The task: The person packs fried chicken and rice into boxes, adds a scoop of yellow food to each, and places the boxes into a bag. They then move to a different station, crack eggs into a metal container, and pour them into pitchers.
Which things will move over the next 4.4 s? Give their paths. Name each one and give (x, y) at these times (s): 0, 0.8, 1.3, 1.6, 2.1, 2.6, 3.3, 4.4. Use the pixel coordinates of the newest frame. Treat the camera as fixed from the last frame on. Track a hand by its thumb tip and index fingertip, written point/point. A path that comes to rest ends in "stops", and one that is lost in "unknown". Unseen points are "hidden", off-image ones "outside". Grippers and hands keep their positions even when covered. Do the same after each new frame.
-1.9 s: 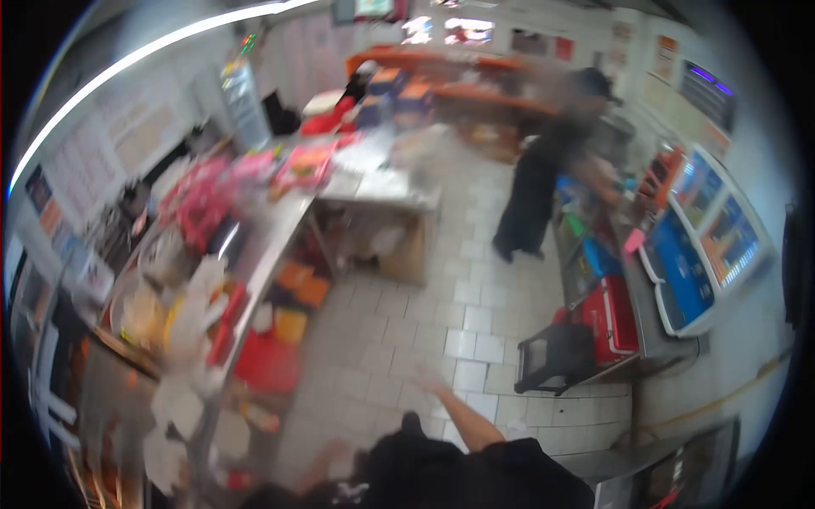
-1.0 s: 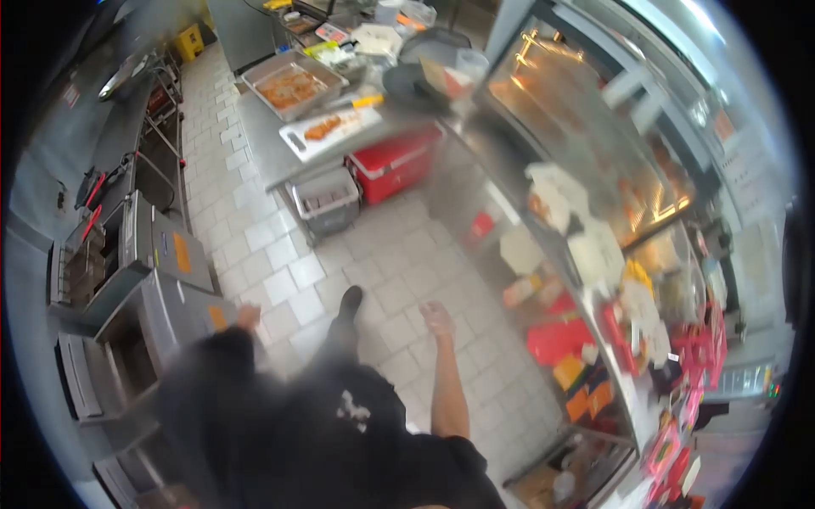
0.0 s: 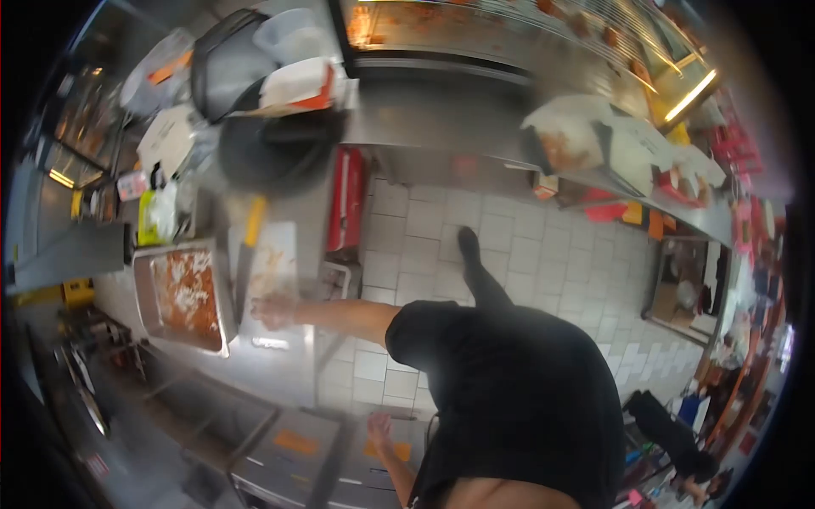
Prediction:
sliced fried chicken cutlet: (270, 309) (526, 206) (636, 163) hidden hidden hidden hidden hidden
paper meal box with chicken pieces: (564, 137) (568, 140) (589, 141) stops
left hand: (374, 416)/(375, 411) (546, 156)/(532, 163) (553, 147)/(542, 150) (559, 139)/(552, 153) (360, 234)/(364, 231) (327, 238)/(330, 226) (320, 208)/(316, 205) (344, 200)/(335, 195)
right hand: (265, 319)/(261, 314) (626, 156)/(629, 153) (634, 153)/(635, 154) (633, 149)/(635, 151) (468, 184)/(470, 173) (347, 191)/(342, 186) (310, 156)/(306, 149) (318, 152)/(315, 146)

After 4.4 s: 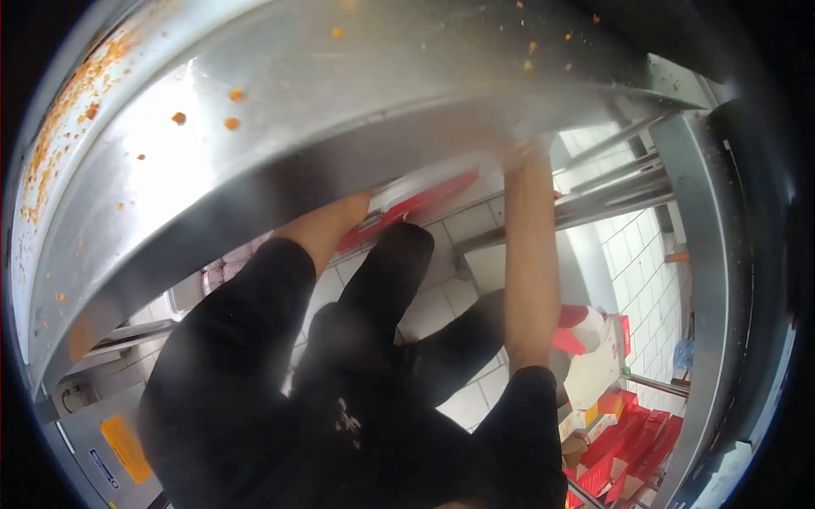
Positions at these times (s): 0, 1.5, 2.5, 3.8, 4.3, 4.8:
red cooler with lid: (414, 206) (455, 228) stops
wrapped rice ball: hidden outside (685, 490) (685, 472) stops

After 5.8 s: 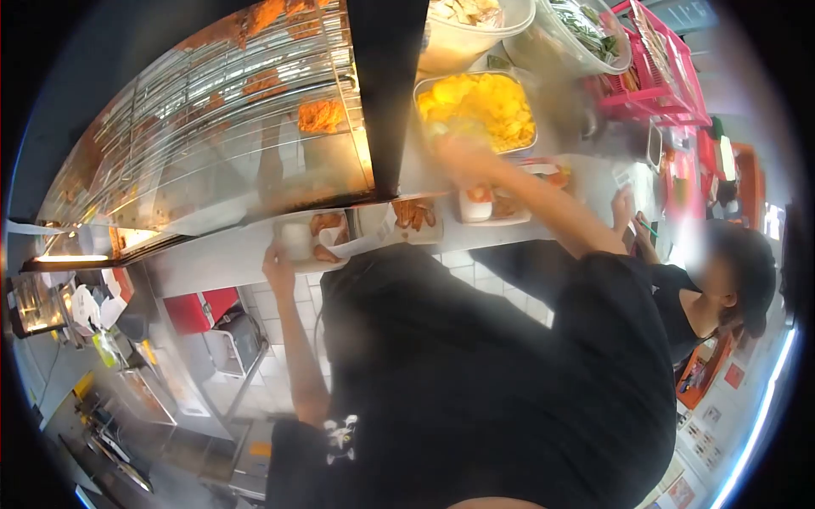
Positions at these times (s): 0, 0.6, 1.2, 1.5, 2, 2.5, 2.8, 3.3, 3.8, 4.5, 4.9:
paper order receipt: (360, 237) (367, 232) (333, 240) (343, 252) (324, 243) (334, 242) (327, 249) (309, 256) (261, 312) (379, 259) (398, 251)
pale green serving scoop: (456, 132) (460, 130) (441, 211) (429, 213) (491, 128) (455, 137) (453, 139) (482, 127) (334, 210) (479, 116) (479, 116)
left hand: (277, 243)/(276, 241) (327, 237)/(317, 226) (320, 253)/(318, 247) (340, 252)/(341, 242) (405, 244)/(405, 231) (330, 256)/(328, 248) (309, 262)/(306, 253) (303, 272)/(301, 264) (255, 312)/(255, 306) (382, 227)/(389, 227) (399, 212)/(398, 212)
right hand: (454, 162)/(450, 153) (477, 129)/(474, 134) (447, 236)/(451, 228) (435, 235)/(440, 227) (509, 132)/(509, 125) (465, 162)/(461, 153) (474, 147)/(470, 152) (494, 152)/(495, 158) (333, 248)/(334, 239) (528, 104)/(529, 100) (547, 67)/(544, 58)

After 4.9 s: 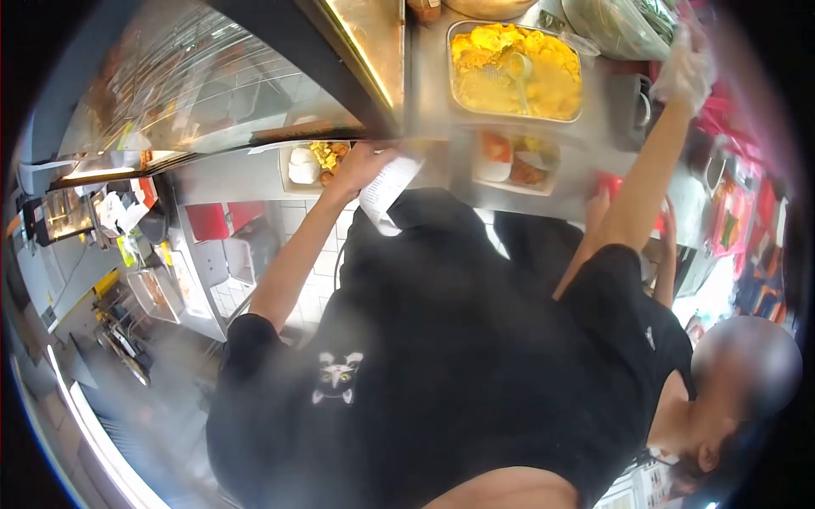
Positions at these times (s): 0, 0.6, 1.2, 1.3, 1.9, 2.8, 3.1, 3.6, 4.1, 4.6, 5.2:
paper order receipt: (388, 191) (385, 182) (349, 203) (331, 212) (327, 227) (407, 196) (424, 194) (430, 192) (427, 188) (418, 156) (292, 213)
packet of green vegetables: hidden (665, 16) (642, 138) (526, 185) hidden hidden hidden hidden hidden hidden hidden
sauce packet: hidden hidden hidden hidden hidden hidden hidden hidden hidden (462, 85) (258, 187)
left hand: (398, 152)/(401, 152) (401, 169)/(397, 166) (340, 201)/(343, 195) (320, 212)/(323, 207) (316, 238)/(318, 233) (419, 202)/(407, 195) (416, 196)/(405, 190) (419, 197)/(408, 193) (412, 197)/(403, 194) (443, 168)/(423, 138) (280, 199)/(282, 191)
right hand: (600, 34)/(600, 25) (667, 16)/(666, 6) (630, 121)/(628, 104) (487, 193)/(485, 188) (381, 193)/(392, 146) unknown

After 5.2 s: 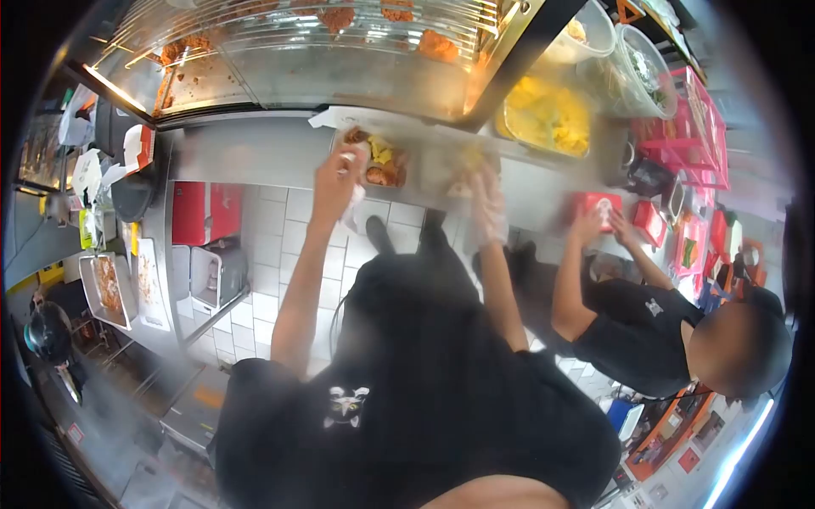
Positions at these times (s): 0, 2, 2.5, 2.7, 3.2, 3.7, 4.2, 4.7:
paper meal box with chicken pieces: (373, 155) (461, 163) stops
paper meal box for cutlet: (458, 168) (526, 181) stops
paper order receipt: (352, 191) hidden (521, 182) stops
sauce packet: (355, 136) hidden (450, 146) (450, 146) hidden hidden hidden hidden
empty red and white meal box: hidden hidden hidden hidden (523, 208) (541, 177) (519, 237) (374, 257)
left hand: (370, 159)/(364, 156) (302, 268)/(304, 264) (307, 277)/(308, 277) (389, 262)/(390, 262) (498, 201)/(501, 200) (506, 229)/(505, 232) (488, 249)/(490, 243) (359, 247)/(356, 232)
right hand: (480, 176)/(487, 168) (339, 260)/(339, 244) (436, 294)/(443, 290) (480, 256)/(484, 252) (539, 208)/(544, 206) (530, 184)/(537, 182) (512, 249)/(515, 248) (354, 281)/(355, 277)

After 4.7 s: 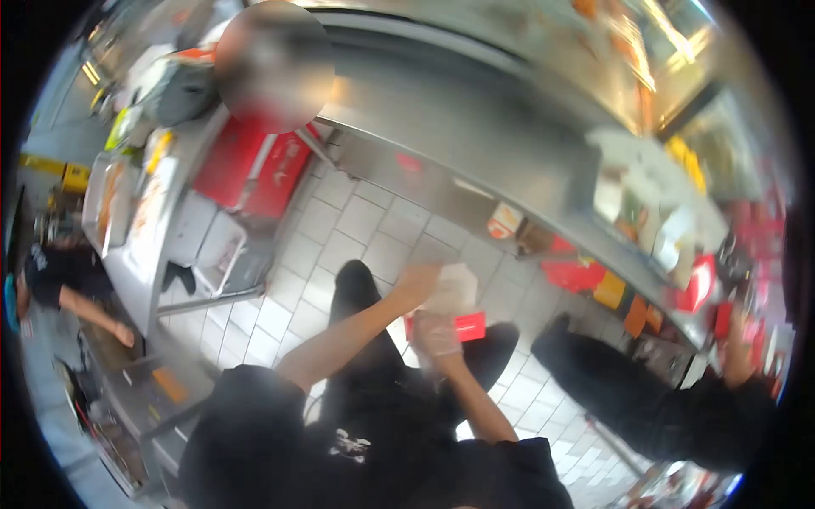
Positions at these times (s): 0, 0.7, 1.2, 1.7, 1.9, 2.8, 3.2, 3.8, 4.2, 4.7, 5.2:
empty red and white meal box: (447, 305) (348, 172) (333, 221) (391, 71) (391, 71) (391, 71) (391, 71) (391, 71) (391, 71) (386, 45) outside
wrapped rice ball: hidden hidden hidden hidden hidden hidden hidden hidden (261, 171) (385, 68) hidden
left hand: (435, 284)/(438, 263) (329, 171)/(330, 167) (264, 157)/(280, 148) (271, 80)/(263, 68) (248, 180)/(256, 180) (210, 258)/(213, 256) (210, 265)/(213, 264) (213, 265)/(215, 268) (252, 201)/(263, 209) (331, 81)/(333, 87) (313, 77)/(319, 86)
right hand: (421, 327)/(423, 323) (358, 298)/(364, 287) (413, 334)/(423, 328) (342, 204)/(350, 201) (322, 201)/(328, 201) (269, 163)/(271, 157) (269, 167)/(272, 157) (261, 176)/(267, 162) (251, 168)/(272, 160) (374, 76)/(398, 62) outside

